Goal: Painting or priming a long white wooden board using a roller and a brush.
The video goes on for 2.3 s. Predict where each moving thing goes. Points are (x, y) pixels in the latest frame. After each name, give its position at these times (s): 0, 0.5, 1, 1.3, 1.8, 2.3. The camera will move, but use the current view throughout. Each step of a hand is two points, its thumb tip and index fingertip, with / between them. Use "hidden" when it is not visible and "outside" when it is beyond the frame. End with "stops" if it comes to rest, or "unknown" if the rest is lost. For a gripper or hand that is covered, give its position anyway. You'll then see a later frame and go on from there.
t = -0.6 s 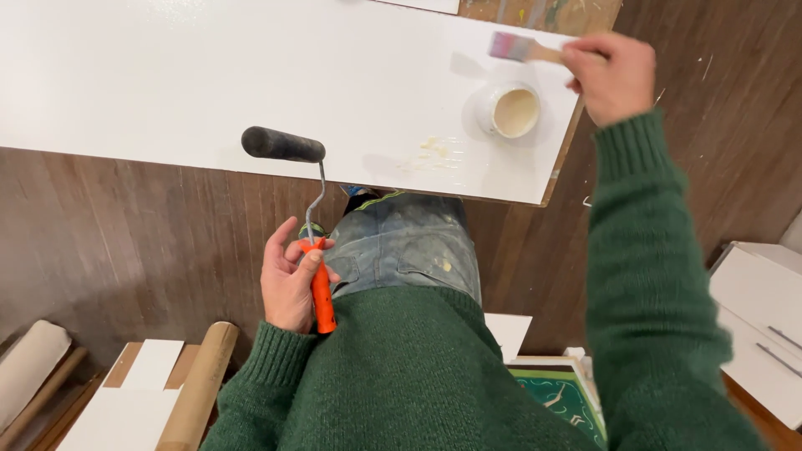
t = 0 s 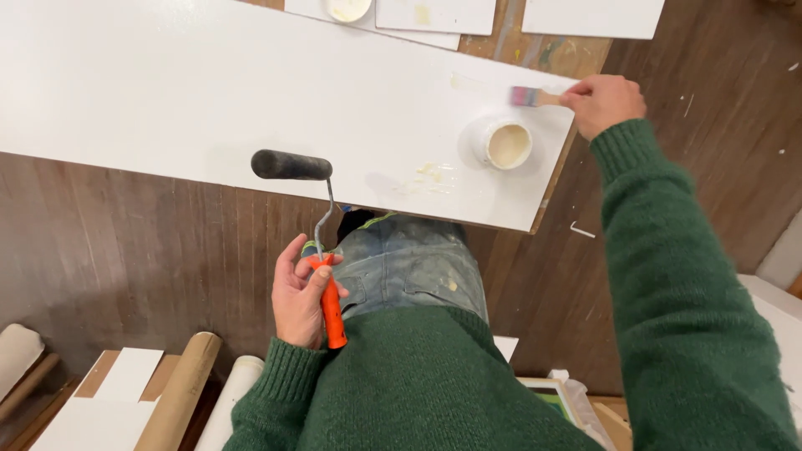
small paintbrush with wooden handle: (545, 99) (576, 121) (530, 167) (517, 163) (514, 105) outside
white paint jar: (504, 143) (504, 143) (504, 143) (508, 142) (503, 78) outside
right hand: (562, 94)/(567, 94) (592, 130)/(596, 128) (504, 192)/(549, 114) (500, 179)/(523, 100) (488, 117)/(518, 24) (443, 10)/outside

